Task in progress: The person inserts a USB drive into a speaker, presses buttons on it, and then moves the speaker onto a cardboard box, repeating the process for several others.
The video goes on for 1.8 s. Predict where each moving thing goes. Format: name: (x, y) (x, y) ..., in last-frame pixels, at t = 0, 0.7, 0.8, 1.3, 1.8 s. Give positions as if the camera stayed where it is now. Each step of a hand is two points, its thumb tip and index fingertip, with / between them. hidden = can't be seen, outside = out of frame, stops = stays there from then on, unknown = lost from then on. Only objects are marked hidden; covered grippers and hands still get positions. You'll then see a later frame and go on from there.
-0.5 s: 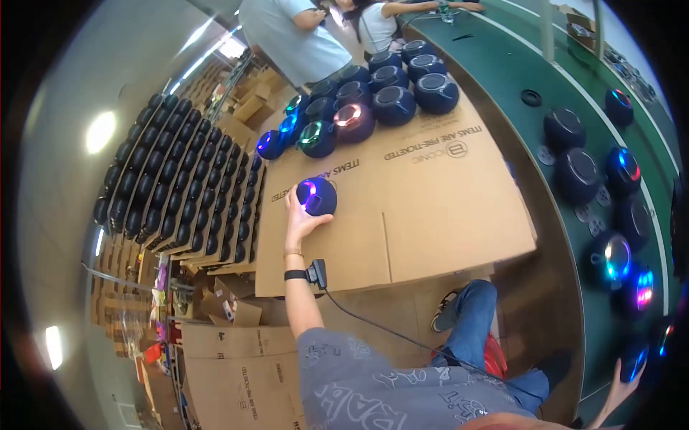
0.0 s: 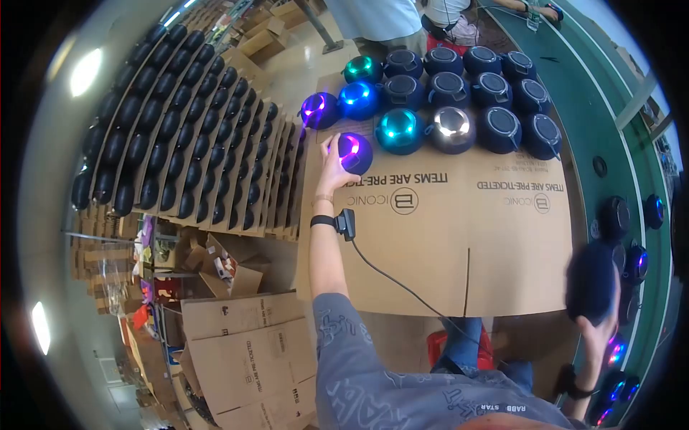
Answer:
round dark speaker with LED lights: (591, 283) (360, 176) (335, 174) (313, 74) (325, 82)
left hand: (359, 178)/(338, 132) (358, 187)/(341, 175) (324, 177)/(317, 170) (308, 62)/(292, 77) (309, 74)/(313, 77)
right hand: (580, 319)/(612, 268) (359, 211)/(372, 148) (364, 219)/(372, 156) (483, 231)/(493, 203) (482, 231)/(494, 206)

